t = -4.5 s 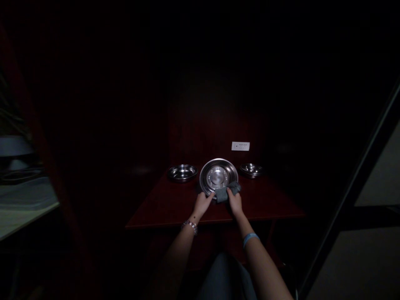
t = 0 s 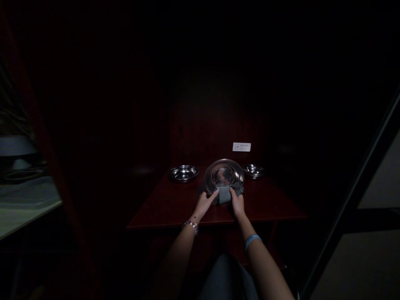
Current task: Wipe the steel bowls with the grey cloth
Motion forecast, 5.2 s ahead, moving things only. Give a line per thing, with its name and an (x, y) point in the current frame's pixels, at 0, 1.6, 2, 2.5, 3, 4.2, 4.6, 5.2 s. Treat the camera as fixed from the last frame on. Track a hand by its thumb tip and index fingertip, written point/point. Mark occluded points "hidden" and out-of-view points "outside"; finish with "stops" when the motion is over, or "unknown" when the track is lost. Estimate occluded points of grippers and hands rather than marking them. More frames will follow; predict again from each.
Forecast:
left hand: (219, 192)/(217, 191) (210, 186)/(212, 193) (218, 192)/(216, 192) (213, 189)/(214, 190) (212, 188)/(214, 189) (217, 192)/(215, 192) (216, 194)/(213, 198) (215, 191)/(212, 194)

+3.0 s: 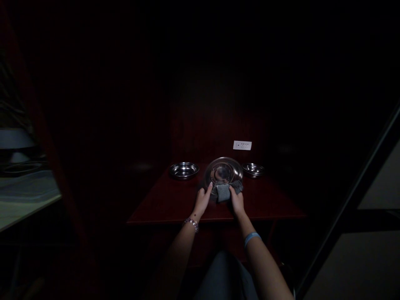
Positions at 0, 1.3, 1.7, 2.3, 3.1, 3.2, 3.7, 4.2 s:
left hand: (212, 186)/(214, 186) (217, 189)/(214, 189) (215, 191)/(213, 195) (215, 188)/(212, 192) (206, 184)/(208, 185) (208, 184)/(209, 184) (215, 191)/(214, 193) (210, 184)/(211, 187)

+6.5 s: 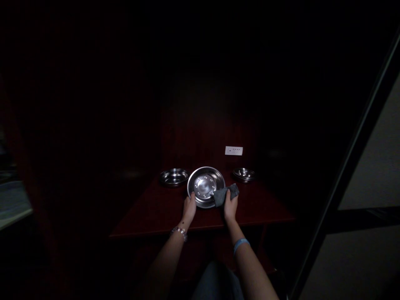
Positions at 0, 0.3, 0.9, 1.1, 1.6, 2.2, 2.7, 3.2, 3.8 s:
large steel bowl: (206, 187) (209, 190) (209, 191) (209, 192) (209, 192) (209, 191) (211, 192) (217, 194) (212, 191)
grey cloth: (224, 195) (224, 196) (223, 192) (221, 190) (224, 189) (224, 186) (222, 187) (217, 189) (209, 200)
left hand: (194, 193)/(198, 196) (196, 194)/(201, 197) (196, 195)/(201, 197) (197, 195)/(201, 198) (197, 194)/(200, 195) (197, 193)/(200, 194) (199, 192)/(203, 193) (204, 192)/(207, 194) (199, 191)/(203, 193)
right hand: (229, 191)/(232, 187) (234, 191)/(236, 188) (226, 198)/(231, 188) (223, 200)/(226, 190) (219, 200)/(222, 188) (213, 200)/(215, 189) (210, 203)/(215, 188) (208, 202)/(216, 185) (205, 204)/(202, 200)

